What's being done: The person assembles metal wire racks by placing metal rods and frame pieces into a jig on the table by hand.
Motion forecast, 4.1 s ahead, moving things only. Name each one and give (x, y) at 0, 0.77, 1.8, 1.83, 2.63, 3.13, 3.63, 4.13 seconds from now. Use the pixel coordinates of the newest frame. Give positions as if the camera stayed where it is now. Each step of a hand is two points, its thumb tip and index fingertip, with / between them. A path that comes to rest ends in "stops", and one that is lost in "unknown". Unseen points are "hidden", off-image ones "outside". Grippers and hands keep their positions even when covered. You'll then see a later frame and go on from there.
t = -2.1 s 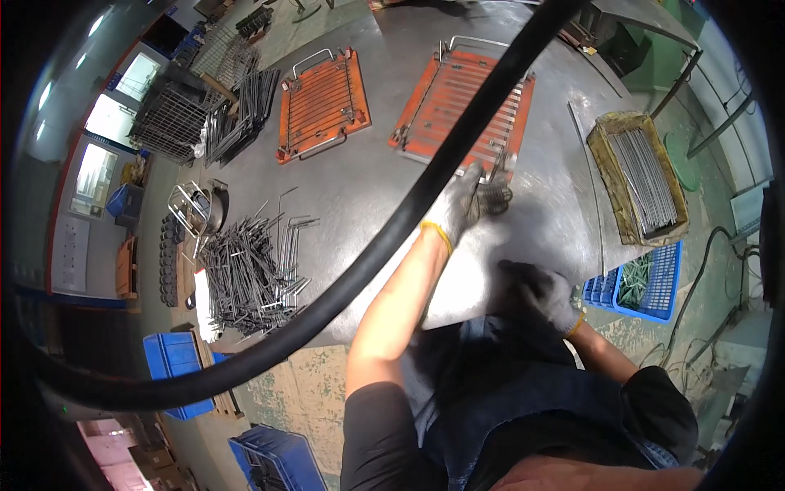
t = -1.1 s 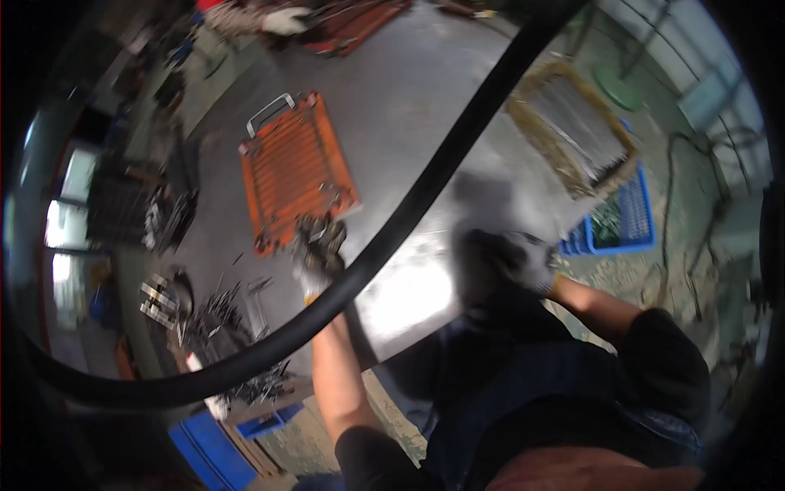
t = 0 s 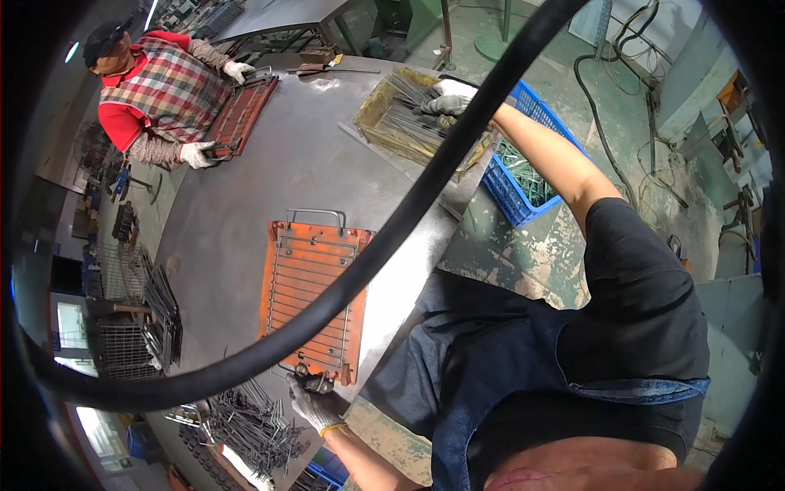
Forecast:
bundle of straight metal rods: (423, 103) (396, 91) (424, 201) (429, 208) (525, 201) (360, 268) (346, 282) (339, 290)
left hand: (288, 376)/(301, 372) (276, 349)/(255, 351) (440, 270)/(439, 250) (440, 272)/(438, 252) (449, 156)/(432, 121) (382, 272)/(371, 254) (346, 305)/(350, 291) (345, 309)/(342, 294)
right hand: (422, 109)/(424, 108) (383, 97)/(387, 88) (424, 205)/(415, 204) (429, 213)/(420, 214) (522, 210)/(514, 202) (392, 284)/(377, 274) (373, 303)/(364, 291) (367, 313)/(358, 305)

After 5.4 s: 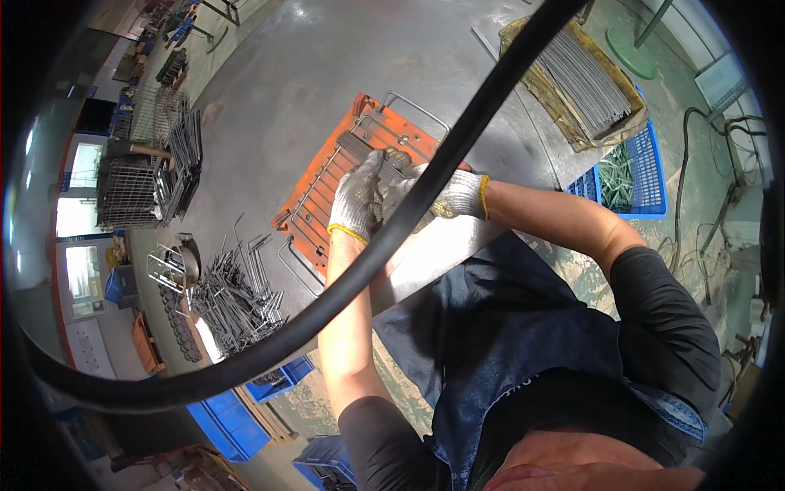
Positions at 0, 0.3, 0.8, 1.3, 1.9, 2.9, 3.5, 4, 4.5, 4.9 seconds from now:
bundle of straight metal rods: (373, 161) (377, 160) (394, 177) (372, 195) (365, 209) (358, 214) (359, 212) (360, 206) (360, 194) (364, 206)
left hand: (372, 152)/(388, 155) (384, 154)/(382, 162) (400, 154)/(377, 127) (390, 182)/(381, 153) (369, 222)/(355, 191) (357, 227)/(341, 195) (364, 224)/(340, 192) (379, 260)/(342, 218) (370, 234)/(340, 204) (350, 220)/(331, 200)
right hand: (395, 184)/(384, 194) (394, 192)/(389, 204) (447, 241)/(429, 236) (445, 140)/(442, 126) (448, 136)/(443, 121) (457, 143)/(444, 123) (454, 145)/(442, 124) (458, 144)/(443, 124) (457, 153)/(445, 123) (438, 118)/(434, 118)

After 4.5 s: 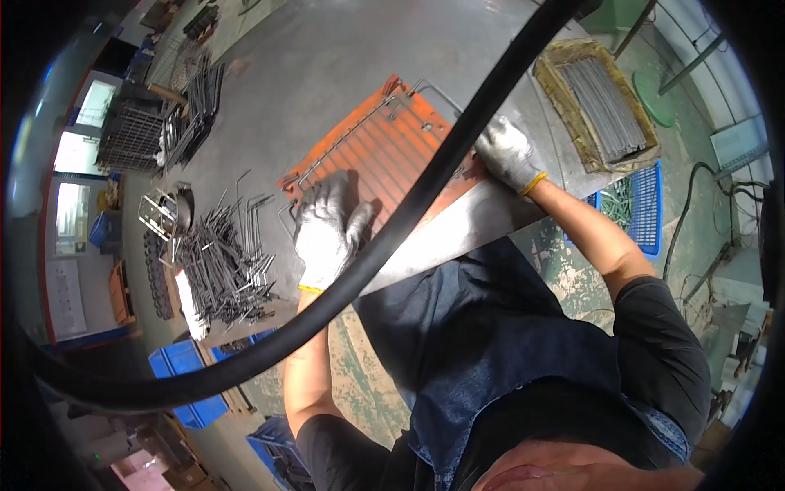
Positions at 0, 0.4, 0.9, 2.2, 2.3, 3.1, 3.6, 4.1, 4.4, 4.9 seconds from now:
bent metal rod: hidden hidden (229, 251) (444, 174) (435, 163) (431, 136) (439, 151) stops
bent metal rod: hidden hidden hidden hidden hidden hidden hidden (227, 247) (222, 242) (330, 197)
left hand: (376, 212)/(352, 177) (360, 193)/(344, 171) (236, 240)/(233, 253) (448, 171)/(441, 173) (454, 172)/(436, 166) (450, 164)/(443, 136) (334, 163)/(317, 151) (236, 244)/(233, 256) (207, 249)/(216, 241) (344, 217)/(353, 223)
right hand: (474, 152)/(469, 121) (463, 116)/(458, 116) (482, 127)/(476, 119) (474, 196)/(468, 189) (466, 207)/(464, 188) (475, 175)/(485, 143) (487, 163)/(482, 141) (491, 162)/(484, 142) (531, 143)/(524, 122) (373, 264)/(359, 248)

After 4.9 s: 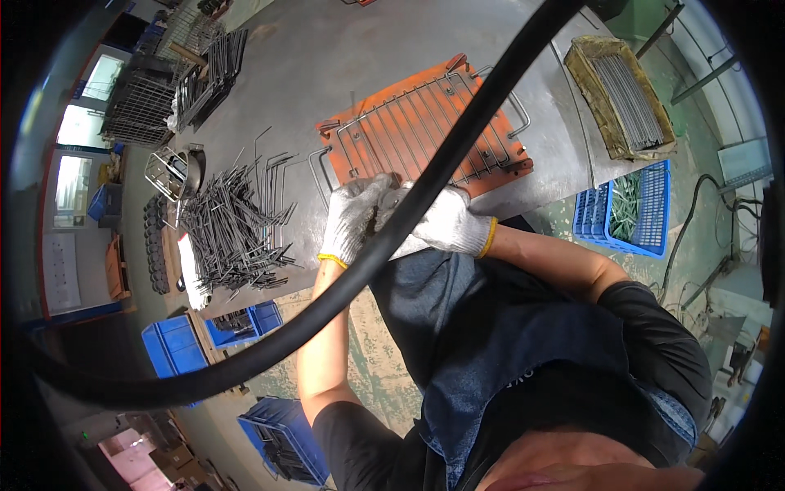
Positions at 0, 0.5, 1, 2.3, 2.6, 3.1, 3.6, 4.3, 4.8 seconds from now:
orange jig with metal handles: (423, 139) (423, 139) (423, 139) (417, 136) (427, 140) (478, 47) (478, 47) hidden hidden
bent metal rod: (365, 153) (350, 142) (352, 159) hidden hidden hidden hidden hidden hidden
left hand: (379, 174)/(386, 183) (369, 171)/(350, 160) (381, 177)/(368, 150) (324, 182)/(314, 183) (358, 203)/(373, 213) (393, 123)/(383, 118) (464, 295)/(454, 288) (473, 304)/(468, 296) (471, 303)/(465, 295)
right hand: (404, 227)/(392, 208) (387, 232)/(370, 213) (378, 244)/(375, 228) (464, 189)/(455, 183) (505, 169)/(501, 166) (506, 149)/(498, 143) (505, 151)/(500, 143) (504, 168)/(496, 158) (506, 167)/(497, 158)

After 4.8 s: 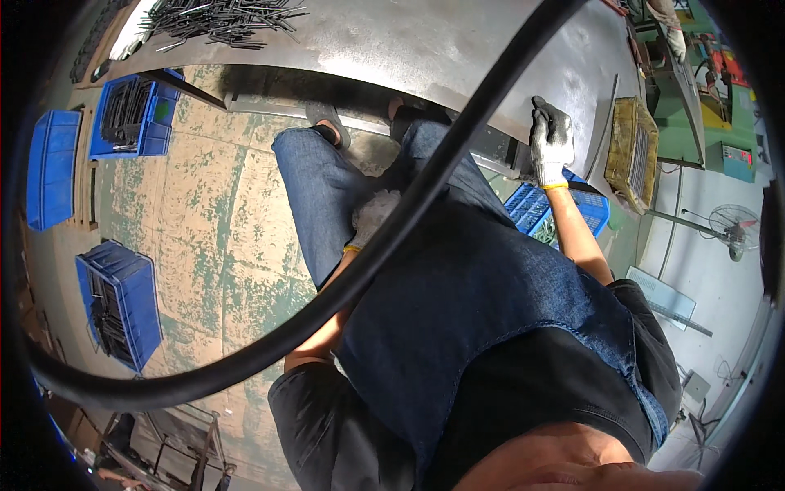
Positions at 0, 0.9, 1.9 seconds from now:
left hand: (402, 212)/(397, 202) (413, 222)/(412, 206) (438, 210)/(437, 212)

